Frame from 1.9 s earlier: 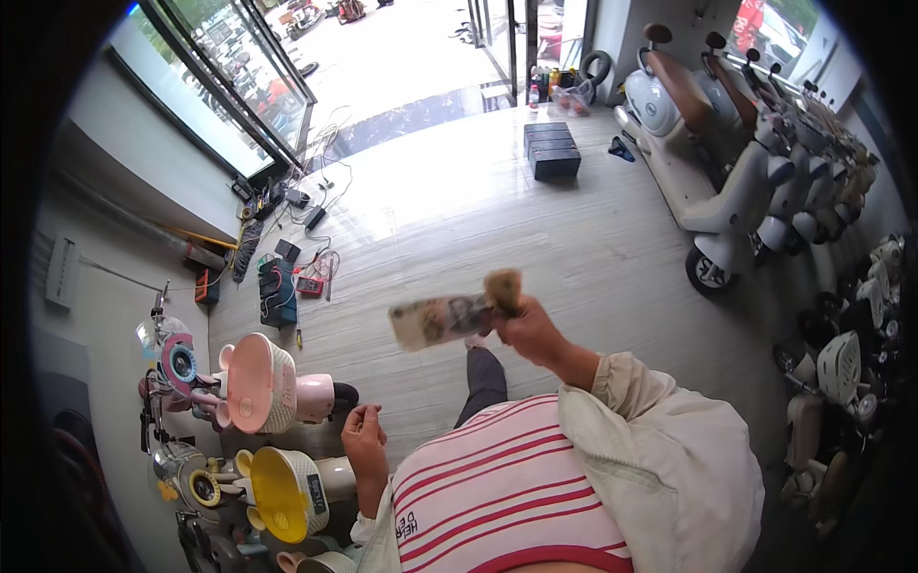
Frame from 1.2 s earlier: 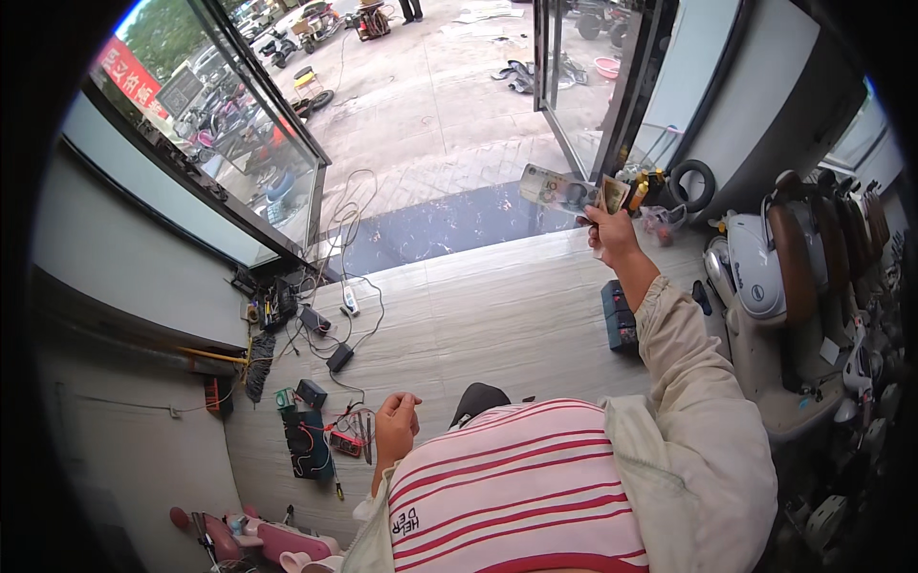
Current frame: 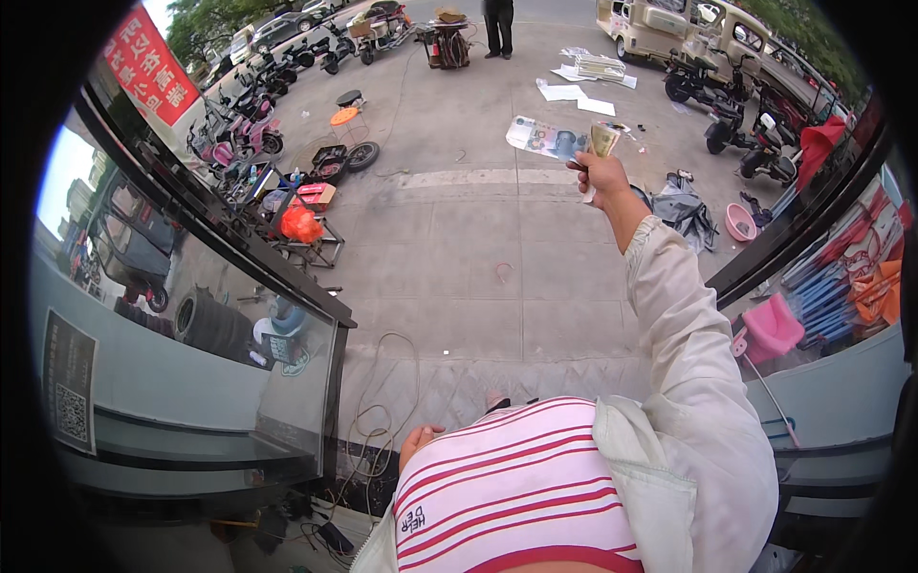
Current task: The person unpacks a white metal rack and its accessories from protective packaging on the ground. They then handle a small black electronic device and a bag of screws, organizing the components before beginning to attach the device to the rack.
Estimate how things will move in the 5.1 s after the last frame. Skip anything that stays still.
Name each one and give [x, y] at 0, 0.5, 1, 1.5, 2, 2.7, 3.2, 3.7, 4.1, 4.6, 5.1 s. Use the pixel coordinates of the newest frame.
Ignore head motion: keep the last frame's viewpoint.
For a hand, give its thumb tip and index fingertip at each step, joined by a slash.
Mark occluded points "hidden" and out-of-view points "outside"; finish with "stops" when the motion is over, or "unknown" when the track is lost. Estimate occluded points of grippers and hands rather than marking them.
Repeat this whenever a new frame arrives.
blue banknote: [546, 139] [565, 74] [511, 43] [514, 24] [500, 10] [506, 7] [502, 2] hidden hidden hidden hidden
yellow-green banknote: [602, 142] [592, 77] [529, 39] [527, 23] [510, 8] [515, 6] [510, 13] [505, 9] [515, 8] [510, 6] [509, 14]
left hand: [428, 431]/[442, 437] [469, 173]/[475, 177] [460, 91]/[463, 93] [462, 50]/[464, 52] [458, 33]/[460, 34] [469, 19]/[471, 21] [479, 15]/[480, 16] [500, 4]/[503, 7] [503, 5]/[506, 6] [506, 7]/[509, 7] [508, 10]/[513, 15]
right hand: [579, 165]/[578, 167] [577, 85]/[577, 87] [520, 43]/[521, 45] [519, 25]/[520, 26] [504, 10]/[505, 10] [509, 7]/[509, 8] [509, 12]/[508, 14] [505, 8]/[506, 9] [513, 9]/[512, 9] [509, 6]/[508, 6] [508, 13]/[508, 14]

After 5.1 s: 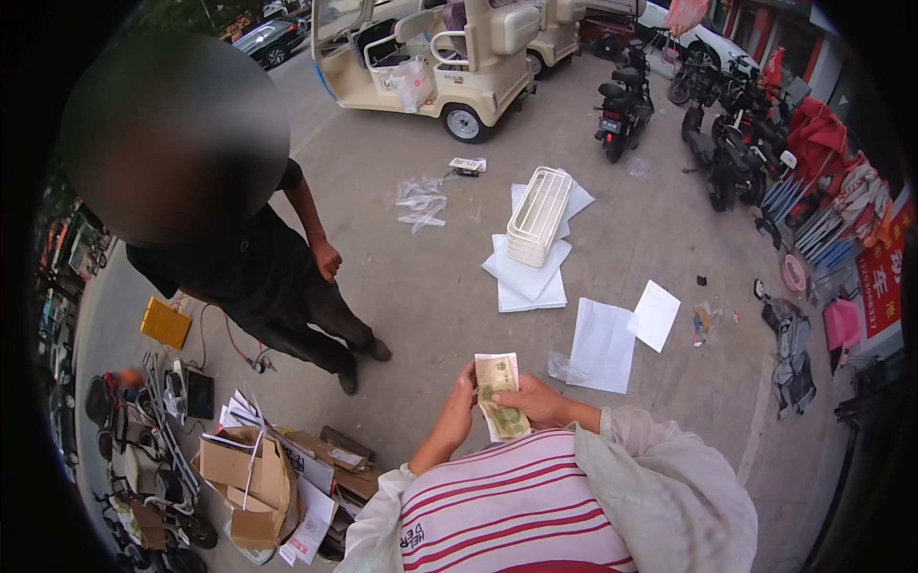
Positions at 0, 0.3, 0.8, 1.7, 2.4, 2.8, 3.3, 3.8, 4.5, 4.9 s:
yellow-green banknote: [501, 393] [499, 396] [436, 341] [465, 370] [503, 372] hidden hidden hidden hidden hidden
folded pale banknotes: [472, 368] [488, 364] [517, 358] [485, 366] [504, 366] hidden hidden hidden hidden hidden
left hand: [470, 374]/[485, 361] [483, 379]/[488, 374] [405, 345]/[411, 332] [472, 371]/[467, 364] [495, 412]/[502, 395] [435, 444]/[441, 439] [461, 425]/[465, 419] [488, 411]/[490, 406] [478, 392]/[480, 390] [441, 331]/[445, 330]
right hand: [494, 395]/[479, 385] [493, 391]/[481, 390] [516, 342]/[498, 342] [481, 357]/[471, 345] [502, 380]/[495, 387] [598, 467]/[592, 465] [597, 452]/[589, 442] [586, 431]/[578, 422] [570, 405]/[563, 400] [562, 352]/[553, 359]

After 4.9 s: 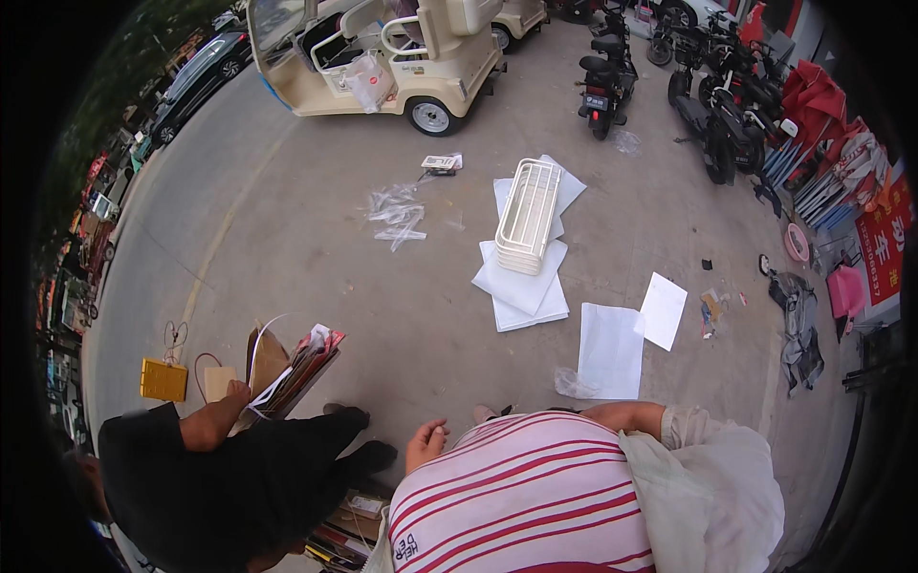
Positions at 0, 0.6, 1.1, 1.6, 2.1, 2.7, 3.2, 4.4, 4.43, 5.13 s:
left hand: [442, 428]/[446, 420] [387, 318]/[394, 315] [353, 241]/[359, 242] [326, 178]/[332, 181] [342, 134]/[347, 137] [363, 106]/[368, 110] [368, 98]/[373, 102] [371, 91]/[376, 95] [372, 92]/[377, 95] [401, 95]/[403, 101]
right hand: [578, 429]/[569, 429] [537, 296]/[532, 308] [417, 194]/[415, 207] [422, 153]/[418, 162] [429, 137]/[425, 144] [452, 122]/[446, 127] [453, 111]/[449, 116] [428, 135]/[427, 146] [429, 137]/[429, 148] [461, 175]/[458, 183]

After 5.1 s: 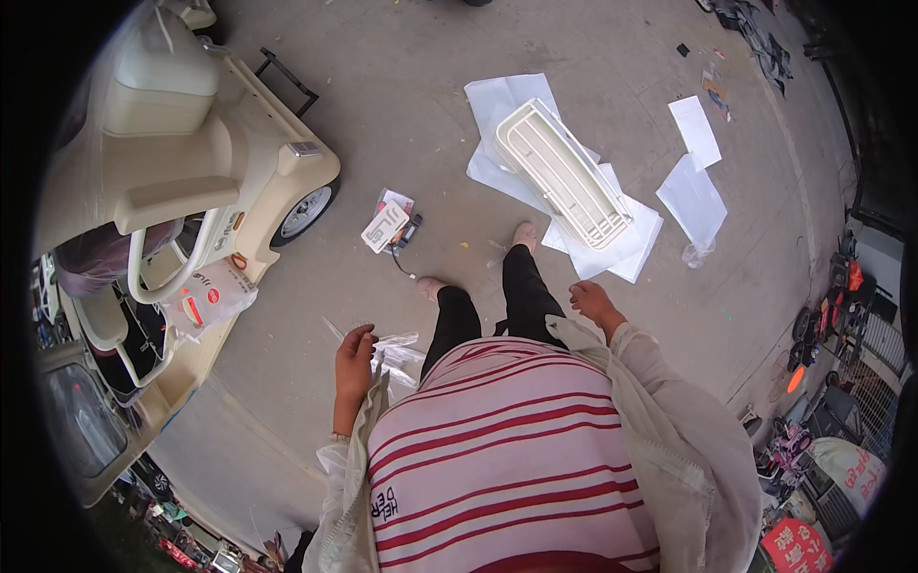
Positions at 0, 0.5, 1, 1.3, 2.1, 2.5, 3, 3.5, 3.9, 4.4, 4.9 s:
left hand: [370, 335]/[375, 327] [453, 321]/[453, 315] [427, 237]/[429, 233] [351, 203]/[356, 199] [277, 27]/[285, 28] outside unknown
right hand: [572, 287]/[570, 292] [623, 234]/[622, 240] [598, 190]/[596, 199] [563, 153]/[562, 164] outside outside outside outside outside outside unknown

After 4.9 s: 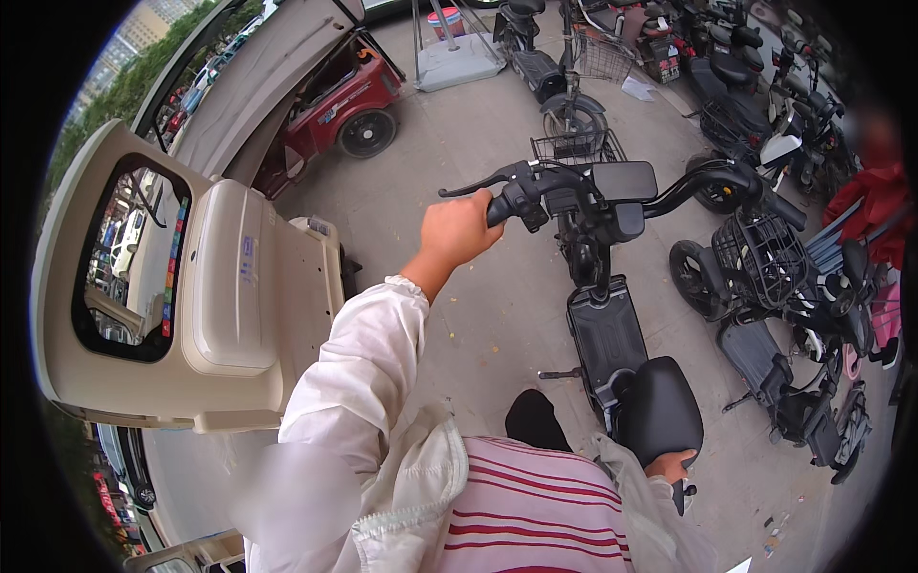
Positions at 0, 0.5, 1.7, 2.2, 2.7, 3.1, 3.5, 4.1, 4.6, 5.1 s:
black electric scooter: [610, 344] [592, 274] [542, 169] [532, 178] [584, 239] [584, 239] [584, 239] hidden hidden hidden
left hand: [499, 224]/[482, 211] [468, 150]/[455, 140] [415, 62]/[413, 58] [389, 78]/[393, 71] [474, 182]/[482, 182] [497, 259]/[502, 258] [575, 294]/[578, 289] [701, 393]/[705, 387] [694, 542]/[695, 533] outside
right hand: [697, 449]/[680, 467] [677, 365]/[664, 394] [535, 196]/[565, 187] [497, 184]/[523, 179] [497, 347]/[494, 356] [436, 424]/[437, 427] [486, 476]/[482, 474] [507, 524]/[503, 520] outside outside

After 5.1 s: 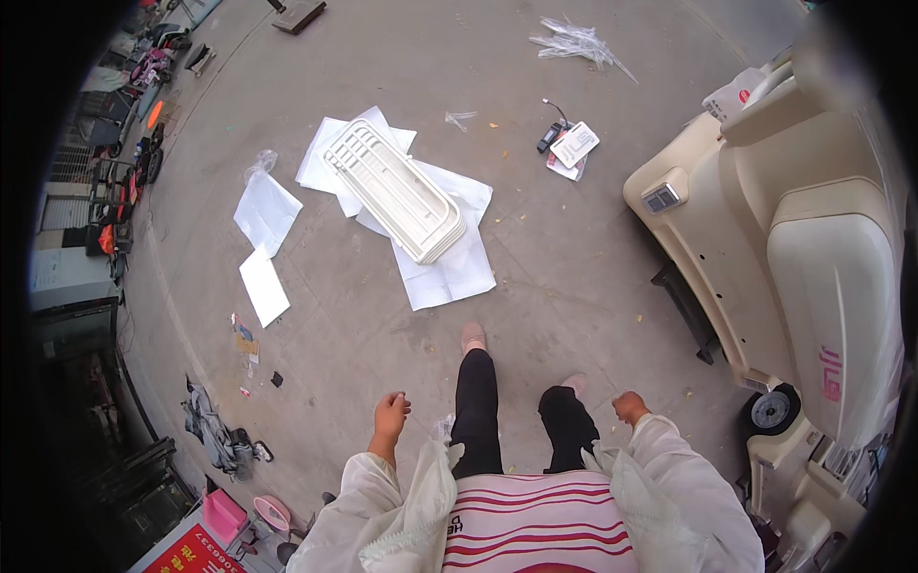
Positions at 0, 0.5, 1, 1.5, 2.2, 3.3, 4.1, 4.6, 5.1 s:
white metal rack: [394, 191] [394, 191] [394, 191] [394, 191] [431, 225] [417, 241] [420, 240] [421, 238] [423, 232]
white foam packing sheet: [445, 269] [445, 269] [455, 268] [477, 263] [518, 268] stops
left hand: [402, 396]/[406, 395] [493, 324]/[495, 320] [501, 281]/[499, 277] [493, 277]/[497, 270] [425, 226]/[407, 237] [403, 257]/[406, 262] [405, 256]/[404, 259] [407, 253]/[409, 255] [414, 244]/[410, 246]
right hand: [611, 398]/[614, 401] [512, 287]/[520, 282] [486, 280]/[488, 277] [515, 285]/[517, 283] [512, 226]/[520, 215] [461, 261]/[465, 250] [465, 257]/[469, 242] [469, 252]/[473, 241] [480, 237]/[485, 229]

